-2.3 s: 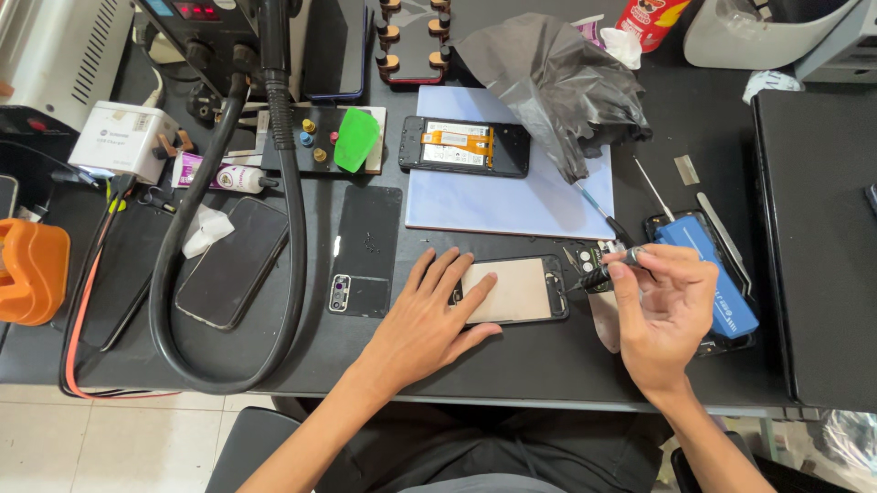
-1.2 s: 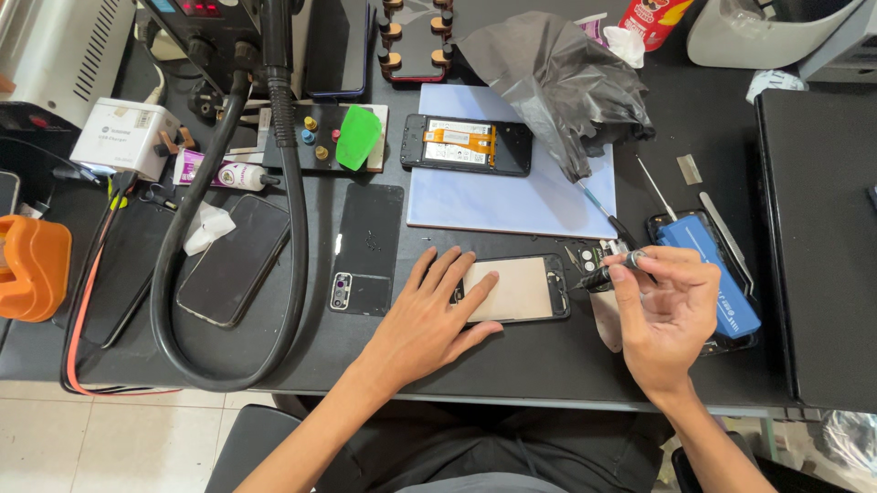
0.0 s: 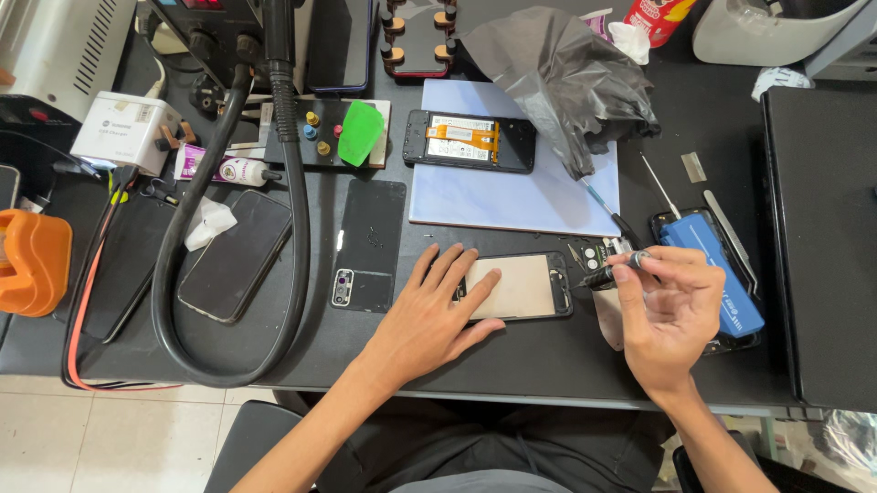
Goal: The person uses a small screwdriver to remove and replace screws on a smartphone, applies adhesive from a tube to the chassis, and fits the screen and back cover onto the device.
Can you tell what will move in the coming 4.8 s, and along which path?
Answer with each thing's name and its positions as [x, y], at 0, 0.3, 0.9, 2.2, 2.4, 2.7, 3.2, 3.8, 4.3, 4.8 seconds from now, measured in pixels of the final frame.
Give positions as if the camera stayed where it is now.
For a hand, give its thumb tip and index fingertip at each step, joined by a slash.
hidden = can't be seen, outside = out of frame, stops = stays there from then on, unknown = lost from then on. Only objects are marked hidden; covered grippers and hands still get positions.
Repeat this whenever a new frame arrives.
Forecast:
right hand: [621, 273]/[656, 264] [614, 278]/[650, 269] [575, 290]/[622, 267] [593, 278]/[642, 249] [593, 278]/[641, 251] [590, 279]/[637, 255] [586, 283]/[633, 262] stops

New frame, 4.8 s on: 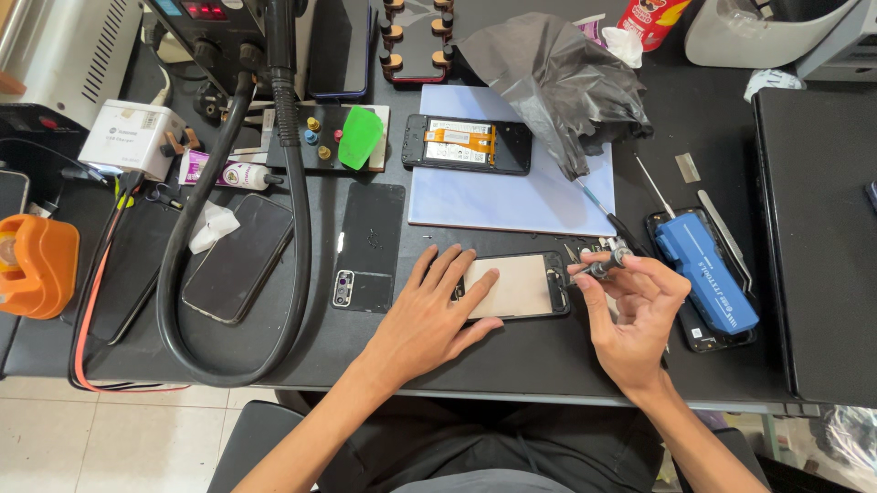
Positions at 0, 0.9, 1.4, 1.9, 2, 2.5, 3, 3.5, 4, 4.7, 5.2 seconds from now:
right hand: [584, 280]/[631, 259] [583, 282]/[627, 260] [584, 284]/[629, 262] [585, 283]/[630, 263] [583, 284]/[630, 264] [582, 283]/[643, 267] [587, 281]/[649, 269] [584, 283]/[640, 270] [581, 288]/[612, 264] [590, 287]/[617, 271] [597, 279]/[629, 268]

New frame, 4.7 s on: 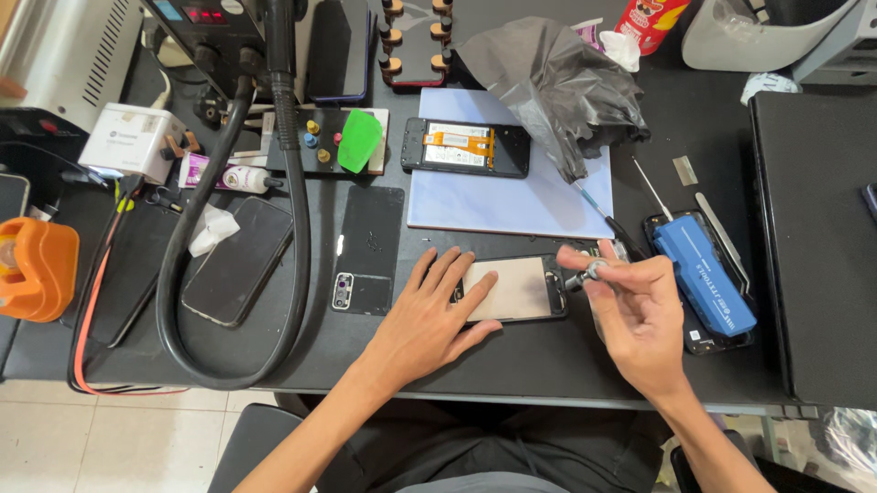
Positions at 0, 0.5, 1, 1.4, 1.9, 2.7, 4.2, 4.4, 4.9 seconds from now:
small black and silver screwdriver: [580, 279] [594, 283] [574, 284] [572, 284] [587, 279] [582, 282] [468, 243] [463, 247] [450, 246]
black smartphone with open back and beige battery: [504, 289] [502, 293] [500, 297] [492, 305] [494, 295] [492, 293] [492, 285] stops
left hand: [498, 329]/[493, 275] [500, 331]/[492, 277] [522, 326]/[515, 283] [556, 318]/[550, 272] [556, 316]/[552, 280] [556, 316]/[553, 280] [424, 318]/[417, 243] [424, 331]/[417, 245] [418, 323]/[399, 232]
right hand: [586, 292]/[612, 276] [593, 284]/[624, 273] [582, 290]/[591, 278] [590, 295]/[605, 278] [599, 290]/[616, 278] [586, 295]/[611, 272] [483, 242]/[498, 226] [461, 250]/[479, 238] [458, 246]/[461, 234]

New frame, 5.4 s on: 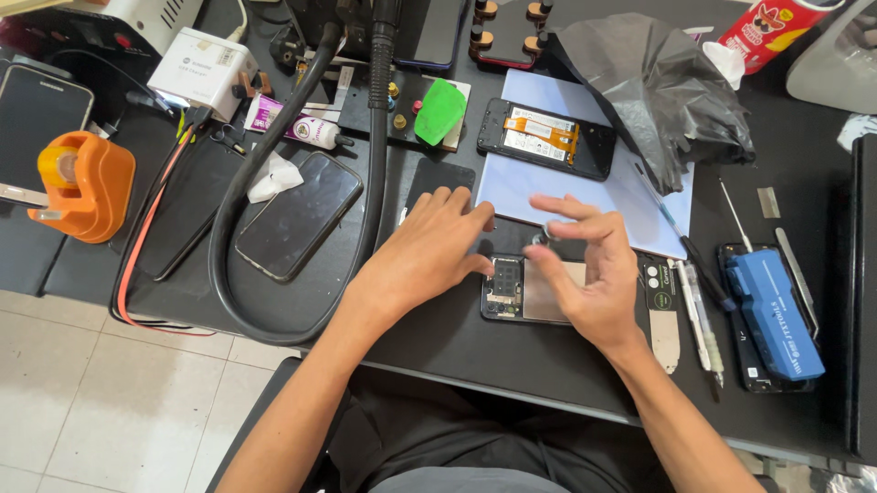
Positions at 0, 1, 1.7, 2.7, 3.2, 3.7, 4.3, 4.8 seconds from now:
small black and silver screwdriver: [534, 245] [540, 249] [541, 246] [679, 269] [668, 278] [666, 281] [669, 286] [661, 282]
left hand: [488, 271]/[484, 227] [496, 265]/[496, 250] [506, 272]/[511, 254] [571, 323]/[563, 263] [600, 343]/[602, 285] stops
right hand: [539, 248]/[561, 234] [539, 251]/[561, 234] [553, 250]/[569, 233] [699, 269]/[729, 256] [680, 278]/[708, 263] [673, 282]/[704, 272] [658, 288]/[694, 282] [664, 293]/[688, 282]

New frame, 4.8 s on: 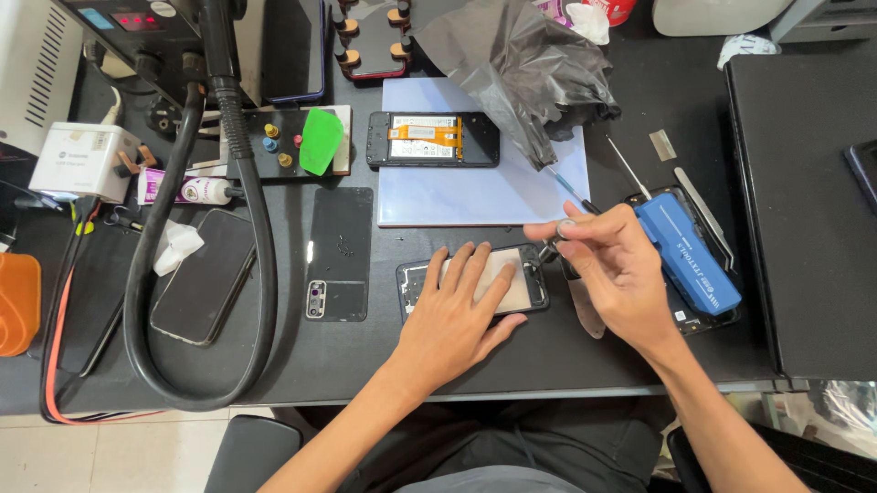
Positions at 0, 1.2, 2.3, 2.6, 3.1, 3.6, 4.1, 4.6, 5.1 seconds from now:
small black and silver screwdriver: [552, 248] [554, 249] [552, 267] [598, 247] [591, 249] [590, 252] [597, 267] stops
black smartphone with open back and beige battery: [473, 283] [473, 287] [471, 285] [460, 291] [466, 290] [468, 292] [459, 249] [454, 274] [452, 273]
left hand: [520, 320]/[507, 265] [485, 311]/[502, 285] [501, 307]/[501, 291] [407, 275]/[414, 252] [400, 278]/[390, 248] [483, 333]/[490, 274] [416, 243]/[446, 220] [469, 283]/[462, 245] [471, 281]/[455, 242]
right hand: [560, 257]/[573, 242] [563, 258]/[582, 242] [573, 263]/[599, 241] [595, 229]/[623, 204] [562, 242]/[573, 221] [563, 246]/[575, 224] [511, 303]/[504, 248] [487, 358]/[477, 277] [486, 354]/[477, 275]

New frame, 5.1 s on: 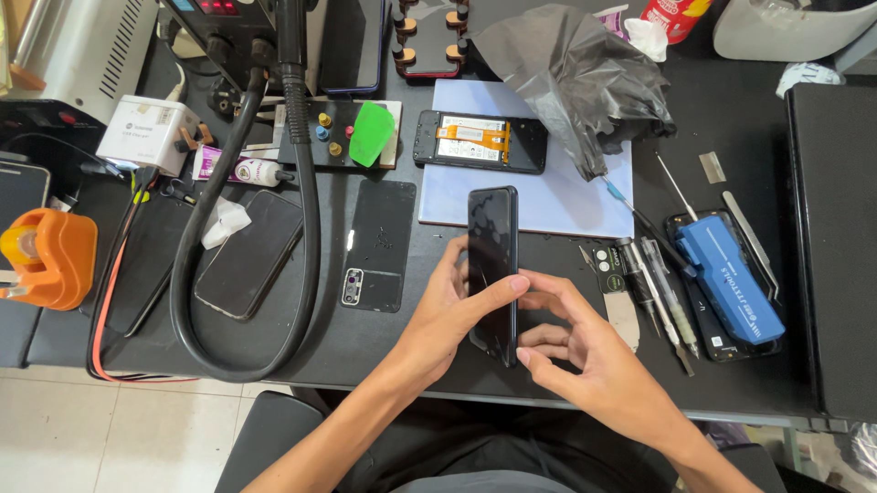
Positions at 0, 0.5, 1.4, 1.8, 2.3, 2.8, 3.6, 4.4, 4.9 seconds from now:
black smartphone with open back and beige battery: [493, 274] [491, 272] [488, 269] [490, 271] [488, 271] [485, 271] [524, 288] [512, 280] [495, 280]
left hand: [515, 284]/[498, 243] [525, 285]/[496, 240] [524, 283]/[492, 238] [522, 282]/[493, 240] [519, 283]/[492, 241] [518, 281]/[485, 237] [485, 269]/[472, 265] [235, 171]/[230, 155] [247, 186]/[262, 153]
right hand: [522, 359]/[519, 278] [524, 358]/[517, 283] [522, 361]/[514, 285] [525, 361]/[512, 285] [524, 360]/[511, 286] [523, 351]/[510, 286] [548, 282]/[535, 253] [488, 300]/[531, 239] [481, 317]/[503, 233]

